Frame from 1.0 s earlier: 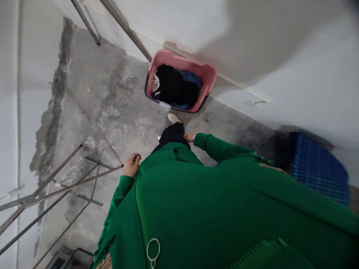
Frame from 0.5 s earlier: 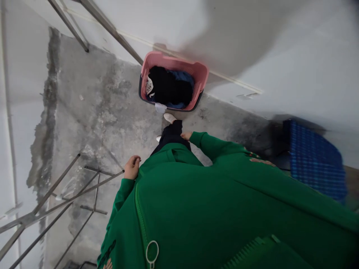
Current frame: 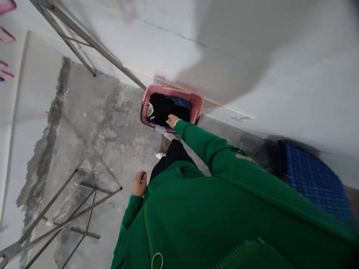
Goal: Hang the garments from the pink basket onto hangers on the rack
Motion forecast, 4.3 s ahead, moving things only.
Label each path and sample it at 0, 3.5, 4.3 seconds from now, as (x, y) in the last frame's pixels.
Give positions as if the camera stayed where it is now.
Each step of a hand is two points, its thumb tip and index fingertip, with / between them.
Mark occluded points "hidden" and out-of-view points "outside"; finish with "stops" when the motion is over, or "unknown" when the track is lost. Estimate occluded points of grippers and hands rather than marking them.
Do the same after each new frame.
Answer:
black top with white lace collar: (162, 109) (103, 237) (99, 266)
left hand: (145, 175)/(147, 174) outside outside
right hand: (167, 122)/(169, 118) (111, 207)/(115, 205) (80, 230)/(57, 246)

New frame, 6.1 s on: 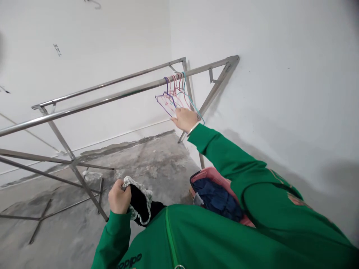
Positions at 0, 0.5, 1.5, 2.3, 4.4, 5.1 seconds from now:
black top with white lace collar: (141, 203) (139, 205) (136, 192) (151, 200) (150, 190) (149, 190)
purple hanger: (169, 102) (169, 105) (151, 173) (149, 182) (141, 172) (138, 178)
left hand: (127, 184)/(125, 189) (120, 191)/(118, 197) (117, 174)/(116, 176) (145, 180)/(146, 180) (126, 181)/(125, 176) (122, 185)/(120, 183)
right hand: (171, 120)/(175, 114) (179, 109)/(179, 109) (172, 168)/(168, 168) (152, 183)/(147, 179) (174, 168)/(170, 155) (176, 166)/(170, 163)

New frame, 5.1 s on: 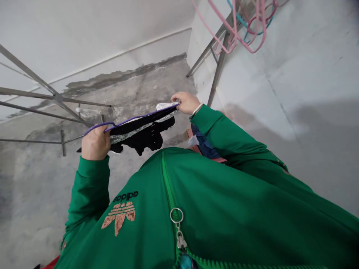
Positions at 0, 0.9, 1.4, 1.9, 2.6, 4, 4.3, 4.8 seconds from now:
black top with white lace collar: (142, 133) (140, 136) (133, 136) (135, 135) (147, 136) (147, 122) (142, 125) (135, 127)
purple hanger: (123, 124) (119, 127) (108, 119) (118, 119) (126, 108) (124, 83) (115, 85) (111, 96)
left hand: (108, 129)/(107, 127) (108, 132)/(110, 131) (99, 124)/(101, 125) (108, 122)/(110, 121) (99, 132)/(92, 121) (102, 109)/(103, 111) (94, 113)/(95, 113) (87, 123)/(89, 124)
right hand: (178, 106)/(170, 103) (176, 108)/(168, 109) (169, 118)/(167, 115) (160, 116)/(157, 114) (171, 99)/(168, 100) (174, 84)/(172, 81) (181, 80)/(179, 78) (176, 96)/(168, 77)

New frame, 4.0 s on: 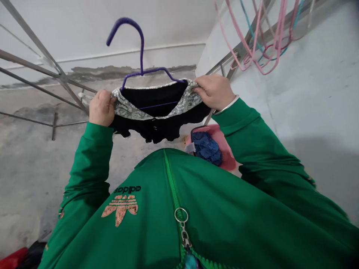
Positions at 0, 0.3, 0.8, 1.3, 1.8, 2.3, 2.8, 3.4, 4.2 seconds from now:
black top with white lace collar: (156, 120) (152, 121) (146, 121) (148, 128) (125, 129) (123, 128) (125, 129) (148, 133) (149, 145)
purple hanger: (144, 76) (135, 76) (130, 86) (121, 88) (111, 100) (109, 101) (112, 103) (118, 102) (119, 108)
left hand: (115, 98)/(115, 99) (108, 99)/(107, 99) (98, 108)/(99, 109) (110, 111)/(101, 98) (156, 109)/(154, 103) (152, 112)/(154, 110) (156, 118)/(161, 112) (104, 112)/(101, 114) (105, 115)/(102, 114)
right hand: (191, 89)/(189, 86) (199, 86)/(197, 84) (192, 101)/(188, 81) (183, 94)/(180, 96) (173, 102)/(170, 105) (171, 107)/(169, 109) (173, 106)/(170, 108) (181, 106)/(176, 106) (174, 130)/(164, 133)

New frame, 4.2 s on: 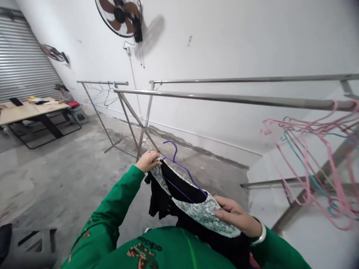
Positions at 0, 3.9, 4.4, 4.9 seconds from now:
black top with white lace collar: (179, 209) (144, 133) stops
blue garment: hidden outside outside (250, 222)
left hand: (161, 162)/(160, 160) outside unknown
right hand: (214, 213)/(201, 209) outside outside (297, 224)/(285, 222)

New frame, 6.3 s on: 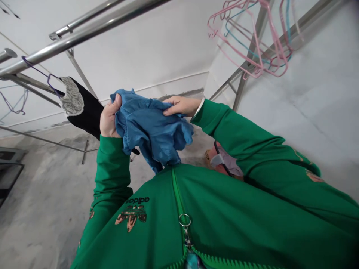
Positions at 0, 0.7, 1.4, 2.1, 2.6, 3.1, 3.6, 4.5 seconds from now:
blue garment: (151, 127) (144, 119) (153, 135) (175, 118) (171, 138) (163, 145) (158, 161) (160, 141)
pink hanger: hidden hidden hidden hidden (257, 14) (257, 14) (247, 22) (177, 135)
left hand: (119, 95)/(122, 99) (107, 100)/(108, 103) (124, 92)/(127, 94) (161, 142)/(162, 140) unknown
right hand: (162, 117)/(158, 115) (166, 76)/(166, 92) (148, 122)/(142, 114) (178, 83)/(173, 93) (197, 106)/(200, 109) (236, 47)/(245, 33) (233, 56)/(230, 60) (172, 134)/(170, 137)

